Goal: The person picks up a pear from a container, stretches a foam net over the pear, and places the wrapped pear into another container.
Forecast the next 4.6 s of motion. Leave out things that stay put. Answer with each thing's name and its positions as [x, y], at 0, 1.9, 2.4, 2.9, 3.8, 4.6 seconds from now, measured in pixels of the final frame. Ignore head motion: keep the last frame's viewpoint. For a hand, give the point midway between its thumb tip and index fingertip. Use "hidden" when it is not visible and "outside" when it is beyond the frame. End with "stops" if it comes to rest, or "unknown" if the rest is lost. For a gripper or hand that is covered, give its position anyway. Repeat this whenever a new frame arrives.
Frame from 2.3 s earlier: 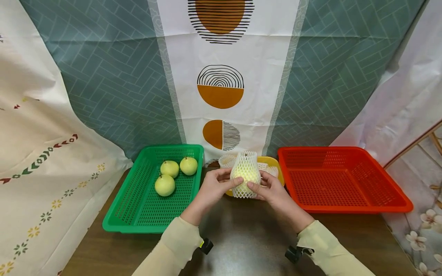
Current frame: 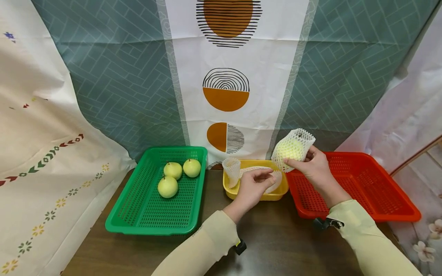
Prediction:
pear wrapped in white foam net: [291, 150] [305, 169] [303, 169] [300, 169] stops
left hand: [274, 175] [297, 196] stops
right hand: [288, 152] [304, 169] [304, 170] [299, 175] [295, 176] [295, 169]

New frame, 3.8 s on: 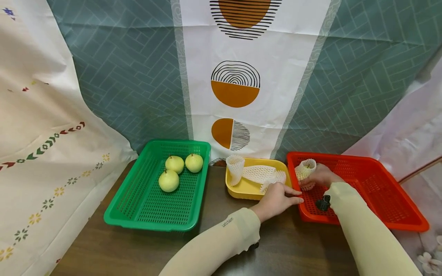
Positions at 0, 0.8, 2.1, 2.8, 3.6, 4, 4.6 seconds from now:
left hand: [302, 198] [302, 198] [263, 166] [251, 181] [190, 152] [159, 155] [135, 167]
right hand: [301, 177] [301, 171] [275, 163] [261, 176] [231, 159] [210, 161] [193, 168]

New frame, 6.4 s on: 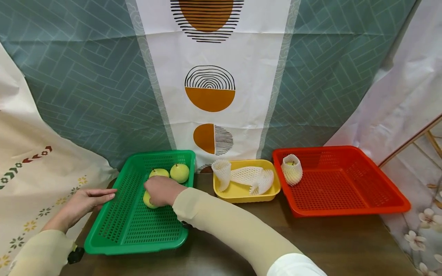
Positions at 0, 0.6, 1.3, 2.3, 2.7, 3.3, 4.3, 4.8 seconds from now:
yellow-green pear: [152, 198] [157, 204] [167, 186] [220, 174] [231, 176] [236, 177] [235, 184] [230, 181]
left hand: [110, 193] [111, 193] [111, 193] [112, 194] [121, 186] [194, 160] [237, 185] [230, 180]
right hand: [149, 198] [153, 199] [162, 175] [218, 159] [229, 160] [236, 162] [233, 168] [237, 173]

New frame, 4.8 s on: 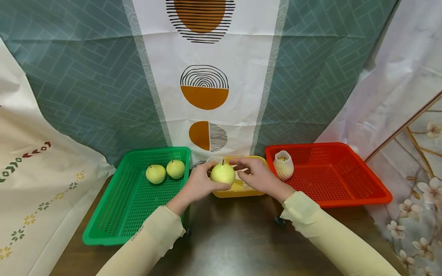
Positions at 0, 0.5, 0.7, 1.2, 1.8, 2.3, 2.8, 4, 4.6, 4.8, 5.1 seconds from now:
yellow-green pear: [223, 175] [227, 181] [229, 182] [233, 191] [240, 205] [242, 210] stops
left hand: [224, 174] [228, 181] [229, 184] [233, 196] [240, 211] [240, 216] [239, 217] [232, 185] [215, 178] [213, 179] [214, 181]
right hand: [230, 168] [225, 182] [226, 184] [229, 195] [236, 209] [238, 214] [238, 216] [238, 198] [232, 168] [229, 165] [224, 164]

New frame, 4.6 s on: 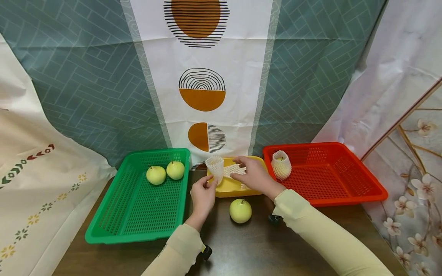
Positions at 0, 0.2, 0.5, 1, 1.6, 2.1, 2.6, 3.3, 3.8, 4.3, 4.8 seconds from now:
white foam net sleeve: [215, 169] [215, 169] [215, 169] [217, 168] [220, 171] [223, 171] [227, 163] [232, 161] [236, 175] [228, 191] [227, 193]
left hand: [213, 177] [212, 179] [213, 181] [213, 184] [213, 184] [213, 184] [213, 184] [216, 167] [233, 165] [225, 171] [227, 168]
right hand: [230, 168] [227, 165] [222, 164] [217, 167] [219, 174] [226, 174] [235, 168] [238, 170] [236, 184] [234, 179] [233, 175]

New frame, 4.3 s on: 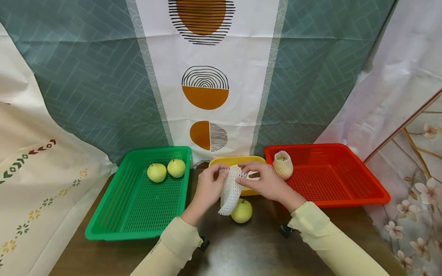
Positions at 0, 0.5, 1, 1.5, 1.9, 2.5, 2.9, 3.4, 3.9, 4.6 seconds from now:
white foam net sleeve: [231, 191] [229, 193] [242, 201] [243, 194] [246, 195] [241, 201] [241, 202] stops
left hand: [227, 171] [229, 168] [236, 177] [234, 179] [235, 187] [233, 195] [231, 199] [226, 199] [239, 207] [238, 212]
right hand: [236, 179] [235, 175] [239, 174] [241, 178] [243, 189] [245, 198] [246, 201] [249, 200] [239, 206] [235, 211]

